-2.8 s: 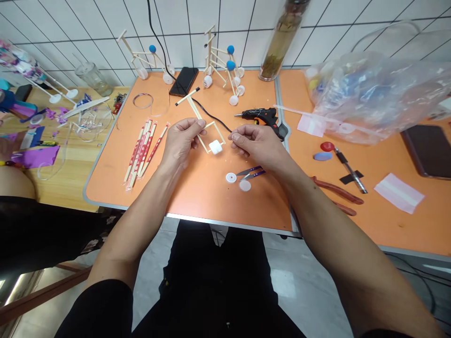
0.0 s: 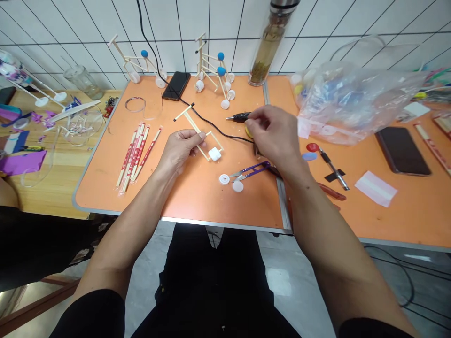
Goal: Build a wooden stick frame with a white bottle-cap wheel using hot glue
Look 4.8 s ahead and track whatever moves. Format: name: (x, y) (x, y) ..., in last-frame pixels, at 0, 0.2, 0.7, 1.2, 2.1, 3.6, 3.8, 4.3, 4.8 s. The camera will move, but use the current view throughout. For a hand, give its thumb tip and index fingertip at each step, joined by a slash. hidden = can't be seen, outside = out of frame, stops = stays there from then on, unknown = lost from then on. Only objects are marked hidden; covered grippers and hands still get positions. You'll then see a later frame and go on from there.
wooden stick frame with white bottle-cap wheel: (203, 136) (198, 133) (191, 116) (183, 115) stops
black hot glue gun: (242, 117) (242, 117) (259, 119) (258, 81) (195, 120) (181, 124) stops
left hand: (211, 133)/(202, 142) (204, 130)/(197, 139) (198, 113)/(191, 121) (189, 111)/(182, 121) (183, 108)/(177, 120) stops
right hand: (247, 125)/(245, 125) (273, 119)/(273, 116) (252, 129)/(258, 131) (260, 118)/(265, 117) (227, 135)/(228, 129) (225, 140)/(228, 129) stops

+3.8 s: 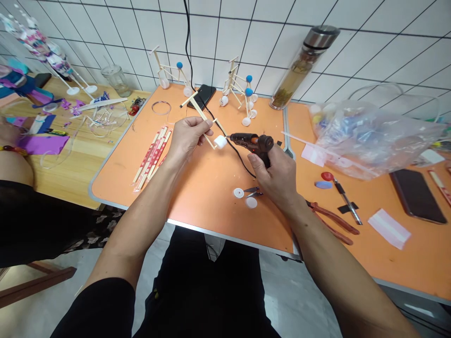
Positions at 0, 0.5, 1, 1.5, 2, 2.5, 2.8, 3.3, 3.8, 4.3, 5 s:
wooden stick frame with white bottle-cap wheel: (209, 125) (209, 125) (209, 125) (209, 124) (206, 122) (206, 123) (206, 122) (208, 123) (208, 123) (207, 122) (200, 119)
black hot glue gun: (256, 145) (255, 144) (255, 145) (256, 144) (261, 144) (241, 154) (231, 156) (226, 157) (228, 157) (229, 157) (244, 152)
left hand: (211, 122)/(207, 130) (212, 122)/(207, 130) (211, 121)/(207, 131) (213, 121)/(206, 130) (210, 119)/(202, 128) (210, 118)/(203, 128) (210, 119)/(205, 128) (213, 117)/(205, 129) (210, 119)/(205, 129) (212, 117)/(204, 127) (206, 114)/(198, 124)
right hand: (250, 155)/(251, 145) (249, 155)/(250, 145) (249, 155)/(250, 146) (249, 155)/(250, 146) (252, 155)/(253, 145) (241, 163)/(240, 155) (239, 165)/(239, 155) (238, 166)/(239, 155) (237, 166)/(239, 155) (237, 166)/(238, 155) (246, 160)/(246, 152)

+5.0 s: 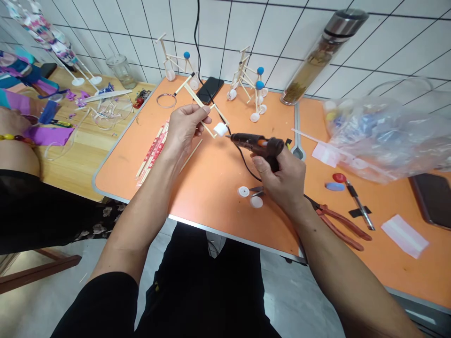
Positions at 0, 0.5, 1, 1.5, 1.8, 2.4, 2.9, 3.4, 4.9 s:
wooden stick frame with white bottle-cap wheel: (206, 112) (211, 113) (212, 111) (214, 110) (216, 111) (231, 123) (245, 136) (233, 135) (206, 122)
black hot glue gun: (261, 146) (291, 125) (289, 125) (294, 124) (297, 123) (301, 120) (292, 127) (291, 127) (298, 124)
left hand: (213, 107)/(204, 117) (219, 109)/(209, 119) (226, 106)/(210, 117) (228, 102)/(217, 112) (229, 106)/(219, 112) (244, 121)/(237, 122) (256, 134)/(254, 135) (239, 132)/(241, 123) (219, 114)/(215, 104)
right hand: (254, 157)/(254, 149) (284, 135)/(276, 135) (283, 134)/(275, 132) (288, 133)/(278, 134) (295, 129)/(283, 136) (298, 123)/(289, 134) (286, 129)/(276, 139) (281, 130)/(274, 141) (288, 132)/(281, 143)

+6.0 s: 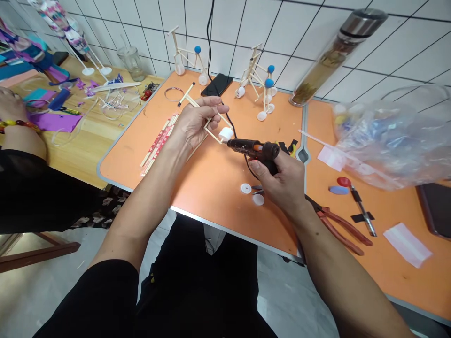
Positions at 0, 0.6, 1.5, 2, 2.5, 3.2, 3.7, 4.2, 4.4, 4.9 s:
black hot glue gun: (258, 150) (256, 151) (255, 151) (254, 152) (254, 152) (254, 151) (275, 141) stops
right hand: (249, 161)/(249, 155) (248, 161)/(248, 155) (247, 161)/(248, 154) (246, 162)/(247, 155) (246, 162)/(247, 155) (246, 161)/(247, 154) (265, 152)/(262, 149) (264, 151)/(261, 145) stops

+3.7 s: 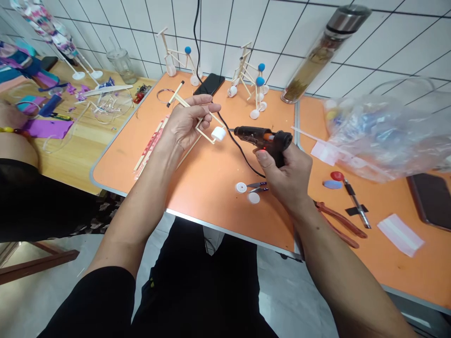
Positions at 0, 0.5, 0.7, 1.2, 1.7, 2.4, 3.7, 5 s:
wooden stick frame with white bottle-cap wheel: (201, 118) (206, 120) (206, 121) (205, 121) (205, 121) (203, 119) (218, 136) (225, 145)
black hot glue gun: (266, 140) (265, 140) (265, 139) (265, 139) (265, 140) (279, 128) hidden (291, 137)
left hand: (210, 112)/(208, 98) (217, 115)/(215, 101) (217, 115)/(215, 102) (216, 115)/(216, 101) (217, 112)/(214, 99) (213, 113)/(211, 97) (231, 133)/(232, 121) (243, 143)/(248, 127)
right hand: (257, 151)/(255, 148) (257, 150)/(254, 144) (257, 150)/(254, 143) (256, 150)/(254, 144) (255, 150)/(254, 143) (270, 138)/(270, 135) unknown

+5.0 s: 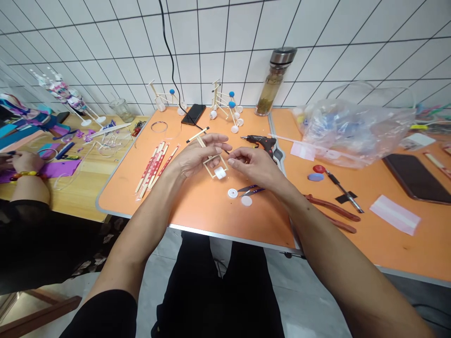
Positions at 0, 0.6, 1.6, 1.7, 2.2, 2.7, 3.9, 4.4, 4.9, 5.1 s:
wooden stick frame with white bottle-cap wheel: (211, 158) (213, 160) (224, 148) (224, 148) (222, 149) (213, 143) (204, 139) stops
left hand: (224, 154)/(227, 141) (227, 155)/(230, 144) (229, 152)/(224, 149) (231, 150)/(224, 149) (235, 148)/(222, 150) (222, 140)/(212, 145) (205, 136)/(204, 140) stops
right hand: (228, 162)/(228, 163) (225, 167)/(224, 170) (231, 157)/(232, 160) (231, 157)/(231, 160) (230, 158)/(230, 161) (237, 155)/(234, 158) (232, 163)/(229, 164) stops

